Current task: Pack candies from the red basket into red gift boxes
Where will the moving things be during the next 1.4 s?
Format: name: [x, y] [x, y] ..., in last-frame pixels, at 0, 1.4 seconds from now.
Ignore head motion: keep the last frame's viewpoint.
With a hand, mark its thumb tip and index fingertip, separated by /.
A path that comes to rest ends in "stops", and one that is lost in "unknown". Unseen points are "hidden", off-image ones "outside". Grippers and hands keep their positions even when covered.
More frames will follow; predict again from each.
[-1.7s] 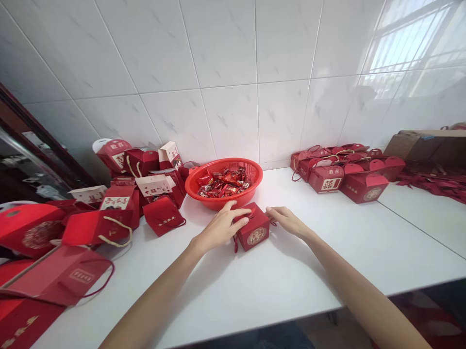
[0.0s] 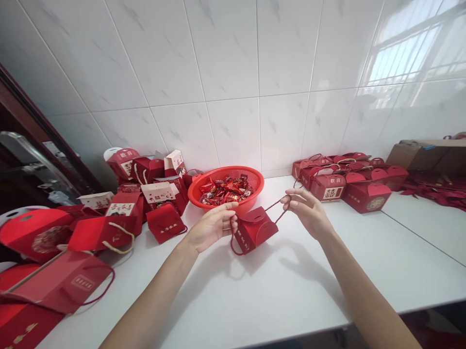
red gift box with gold emblem and cord handles: [254, 231] [351, 198]
left hand: [234, 213]/[237, 205] [335, 197]/[334, 188]
right hand: [290, 201]/[287, 193] [360, 174]/[360, 170]

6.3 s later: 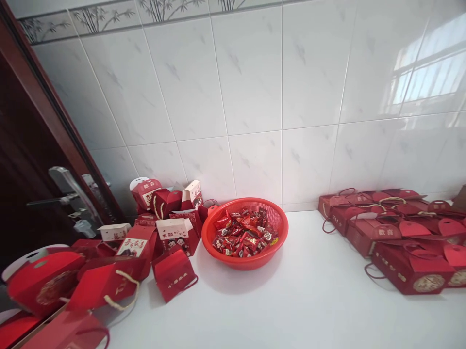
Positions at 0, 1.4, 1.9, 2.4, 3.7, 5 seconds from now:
red gift box with gold emblem and white interior: [174, 273] [174, 273] [174, 273] [174, 273] [248, 324] [261, 324]

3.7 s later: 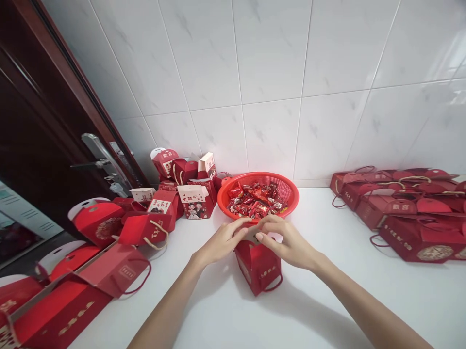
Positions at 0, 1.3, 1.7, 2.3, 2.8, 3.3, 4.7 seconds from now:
red gift box with gold emblem and white interior: [258, 262] [268, 268] [266, 258] [262, 262] stops
left hand: [248, 228]/[254, 221] [243, 278]/[251, 236] [245, 261]/[250, 226] [259, 221]/[266, 205] [260, 217]/[262, 207] [264, 190]/[260, 190] [256, 202]/[262, 190]
right hand: [256, 234]/[259, 248] [287, 282]/[275, 234] [285, 238]/[276, 219] [274, 191]/[272, 193] [263, 199]/[264, 199] [268, 183]/[266, 188] [267, 195]/[266, 190]

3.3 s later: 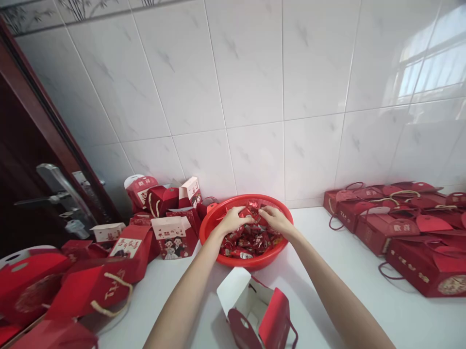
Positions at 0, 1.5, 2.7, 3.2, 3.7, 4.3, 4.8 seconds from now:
handful of red wrapped candies: hidden [258, 218] [260, 218] [265, 209] [260, 210] [271, 209] [272, 207]
silver and green wrapped candy: hidden hidden hidden hidden hidden [254, 228] [254, 215]
left hand: [256, 218]/[251, 217] [248, 231]/[254, 216] [242, 223]/[254, 212] [250, 215]/[251, 203] [252, 215]/[255, 206] [249, 238]/[250, 232] [249, 219]/[252, 215]
right hand: [259, 209]/[258, 215] [259, 223]/[258, 217] [259, 223]/[264, 224] [266, 212]/[266, 207] [261, 211]/[266, 209] [270, 203]/[267, 204] [272, 203]/[273, 204]

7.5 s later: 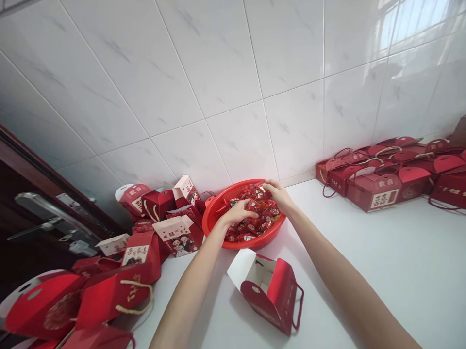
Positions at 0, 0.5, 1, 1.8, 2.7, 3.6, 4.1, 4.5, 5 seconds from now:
red gift box with gold emblem and white interior: [268, 292] [268, 292] [268, 292] [268, 292] [268, 292] [270, 292] [278, 293] [279, 297] [278, 284]
handful of red wrapped candies: [264, 191] [261, 194] [261, 194] [262, 193] [257, 194] [238, 268] [244, 277] [248, 293] [261, 330]
left hand: [259, 216]/[259, 204] [258, 203]/[253, 198] [251, 193]/[253, 199] [258, 212]/[255, 218] [250, 195]/[250, 194] [252, 272]/[257, 271] [249, 294]/[248, 281] [256, 315]/[262, 275] [258, 314]/[254, 282]
right hand: [262, 185]/[262, 185] [262, 185]/[262, 185] [261, 185]/[262, 186] [261, 186]/[261, 186] [261, 188]/[261, 189] [245, 252]/[251, 258] [250, 263]/[254, 267] [257, 274]/[262, 281] [269, 254]/[270, 254]

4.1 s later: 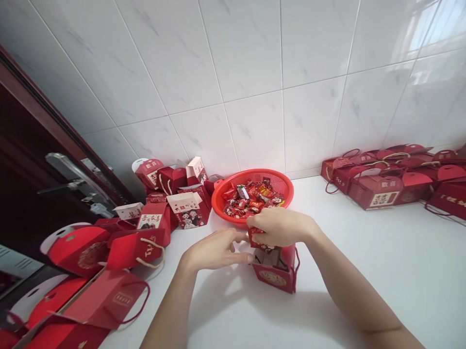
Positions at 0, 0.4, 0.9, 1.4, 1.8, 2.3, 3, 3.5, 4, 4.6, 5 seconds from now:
red gift box with gold emblem and white interior: [275, 266] [275, 269] [275, 259] [267, 258] [272, 261] [276, 266] [277, 267] [274, 267] [272, 267] [273, 268] [278, 261]
handful of red wrapped candies: [257, 236] [261, 246] [270, 271] [270, 271] [270, 271] [270, 271] hidden hidden hidden hidden hidden
left hand: [254, 257]/[252, 250] [258, 274]/[264, 246] [260, 274]/[257, 251] [255, 273]/[252, 256] [260, 273]/[257, 264] [269, 267]/[273, 244] [280, 268]/[280, 232] [284, 267]/[283, 231] [275, 258]/[281, 229] [277, 259]/[273, 256] [279, 253]/[271, 246]
right hand: [257, 234]/[259, 238] [262, 243]/[266, 249] [273, 228]/[274, 229] [278, 251]/[266, 244] [278, 246]/[272, 227] [284, 247]/[285, 240] [279, 257]/[276, 233] [277, 260]/[274, 232] [286, 247]/[281, 244] [287, 239]/[285, 241] [287, 236]/[299, 254]

